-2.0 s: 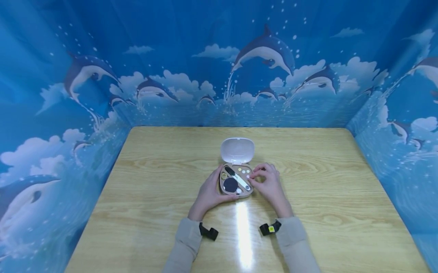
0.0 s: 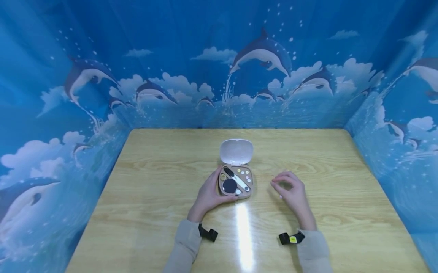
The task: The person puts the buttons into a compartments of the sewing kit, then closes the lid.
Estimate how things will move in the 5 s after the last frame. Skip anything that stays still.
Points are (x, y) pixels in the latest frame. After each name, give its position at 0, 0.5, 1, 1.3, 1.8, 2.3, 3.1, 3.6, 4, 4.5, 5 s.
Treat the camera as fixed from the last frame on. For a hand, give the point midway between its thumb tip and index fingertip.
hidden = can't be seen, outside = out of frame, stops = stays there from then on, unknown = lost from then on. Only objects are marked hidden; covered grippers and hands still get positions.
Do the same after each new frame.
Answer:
right hand: (272, 183) (277, 188) (281, 196) stops

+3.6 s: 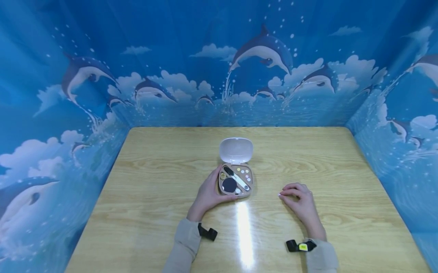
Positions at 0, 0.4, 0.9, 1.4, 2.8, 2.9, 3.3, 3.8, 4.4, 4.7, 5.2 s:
small pale button: (279, 195) (279, 195) (279, 195) (280, 195) (280, 194) (280, 194) (280, 192) (278, 188) (270, 179) (264, 176) (254, 173)
right hand: (281, 196) (281, 195) (281, 195) (281, 196) (280, 196) (280, 195) (280, 194) (279, 190) (271, 181) (265, 178) (254, 175)

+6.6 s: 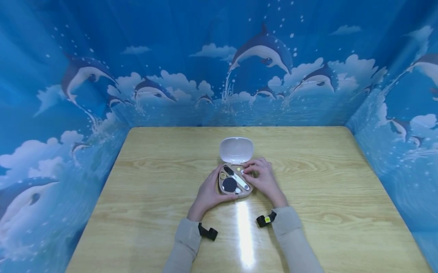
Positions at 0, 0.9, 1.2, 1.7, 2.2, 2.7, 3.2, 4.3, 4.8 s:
right hand: (243, 175) (243, 173) (251, 166) (253, 167) (250, 168) (252, 161) (250, 162) (253, 164) (253, 164)

